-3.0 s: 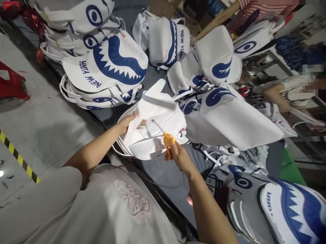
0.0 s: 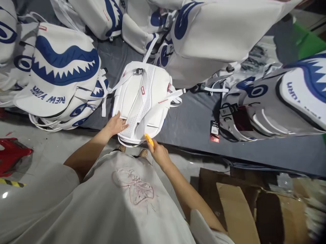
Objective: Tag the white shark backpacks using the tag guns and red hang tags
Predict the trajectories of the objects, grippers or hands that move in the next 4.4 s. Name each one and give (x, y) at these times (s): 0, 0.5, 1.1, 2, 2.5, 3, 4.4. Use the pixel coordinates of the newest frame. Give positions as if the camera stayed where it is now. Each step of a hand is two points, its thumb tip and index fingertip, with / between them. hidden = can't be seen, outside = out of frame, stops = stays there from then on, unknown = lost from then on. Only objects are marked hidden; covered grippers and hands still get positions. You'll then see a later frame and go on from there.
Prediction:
orange gun tool with metal nozzle: (149, 140) (158, 136) (164, 151) (143, 161) (167, 178) (161, 148) (134, 124)
white shark backpack: (142, 102) (143, 102) (143, 102) (137, 106) (143, 105) (139, 109) (140, 98)
left hand: (119, 111)/(128, 115) (115, 110)/(130, 114) (115, 111)/(130, 115) (129, 135)/(129, 121) (130, 124)/(134, 117) (141, 154)/(141, 150) (135, 82)/(131, 91)
right hand: (149, 146)/(151, 142) (155, 138)/(160, 138) (161, 155)/(162, 155) (143, 165)/(147, 161) (169, 183)/(158, 179) (162, 151)/(156, 150) (136, 126)/(139, 126)

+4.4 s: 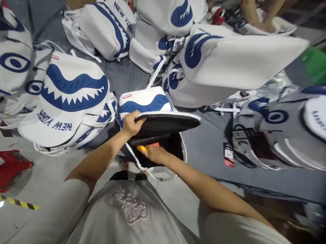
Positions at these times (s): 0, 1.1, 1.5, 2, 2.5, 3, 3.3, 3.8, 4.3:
orange gun tool with metal nozzle: (142, 150) (153, 165) (163, 140) (148, 152) (157, 145) (171, 139) (180, 135) (188, 143) (186, 137)
white shark backpack: (150, 125) (155, 124) (157, 122) (156, 120) (158, 119) (152, 120) (152, 122) stops
left hand: (147, 114)/(141, 120) (153, 121)/(144, 126) (155, 121)/(145, 126) (153, 120)/(144, 125) (157, 117)/(146, 122) (165, 175)/(169, 172) (163, 162)/(159, 157) (158, 168)/(157, 166) (157, 166)/(155, 167)
right hand: (144, 152)/(148, 151) (156, 165)/(162, 165) (159, 142)/(164, 141) (154, 153)/(160, 149) (160, 147)/(165, 143) (169, 141)/(171, 137) (171, 134)/(181, 140) (181, 141)/(197, 150) (185, 133)/(195, 143)

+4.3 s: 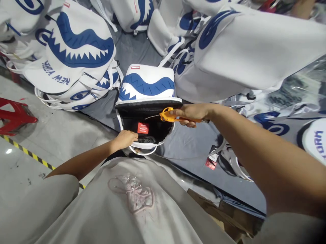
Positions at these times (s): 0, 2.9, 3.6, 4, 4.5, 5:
orange gun tool with metal nozzle: (169, 115) hidden (188, 140) (184, 157) (170, 138) (179, 97)
white shark backpack: (147, 103) hidden hidden (319, 135) stops
white shark backpack: (74, 51) (73, 55) (124, 75) (133, 116) (132, 115) (135, 99)
left hand: (137, 139)/(136, 141) (92, 89)/(79, 78) (60, 39)/(72, 64) (113, 109)/(113, 103) (123, 120)/(128, 107) (119, 108)/(119, 100)

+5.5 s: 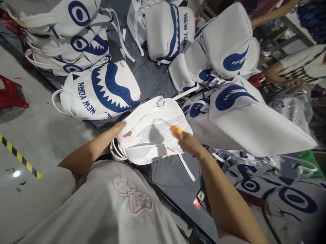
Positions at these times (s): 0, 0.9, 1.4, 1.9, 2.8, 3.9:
orange gun tool with metal nozzle: (177, 132) (207, 161) (210, 162) (166, 185) (146, 168) (135, 200)
left hand: (128, 120)/(130, 127) (147, 160)/(152, 151) (147, 152)/(150, 145) (129, 126)/(129, 126) (133, 117)/(142, 130) (136, 120)/(144, 132)
right hand: (170, 131)/(172, 138) (197, 161)/(203, 173) (199, 164)/(198, 169) (166, 187)/(162, 186) (143, 171)/(147, 171) (131, 200)/(133, 196)

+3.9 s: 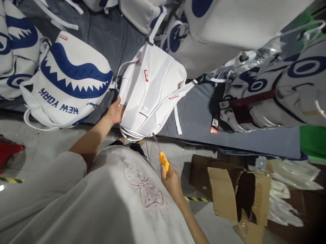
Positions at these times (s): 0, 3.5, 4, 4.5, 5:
orange gun tool with metal nozzle: (164, 161) (159, 110) (154, 120) (150, 128) (162, 112)
white shark backpack: (150, 91) (157, 81) (147, 80) (153, 80) (163, 77)
left hand: (120, 95)/(136, 102) (168, 64)/(159, 74) (159, 65)/(149, 76) (170, 67)/(160, 76) (185, 58)/(168, 69)
right hand: (161, 163)/(161, 160) (156, 113)/(158, 115) unknown

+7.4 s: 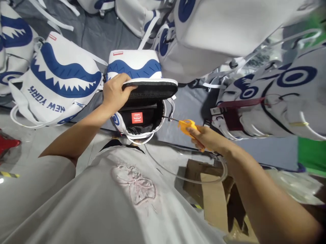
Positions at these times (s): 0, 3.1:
white shark backpack: (139, 94) outside
left hand: (137, 85)/(131, 85) outside/(321, 95)

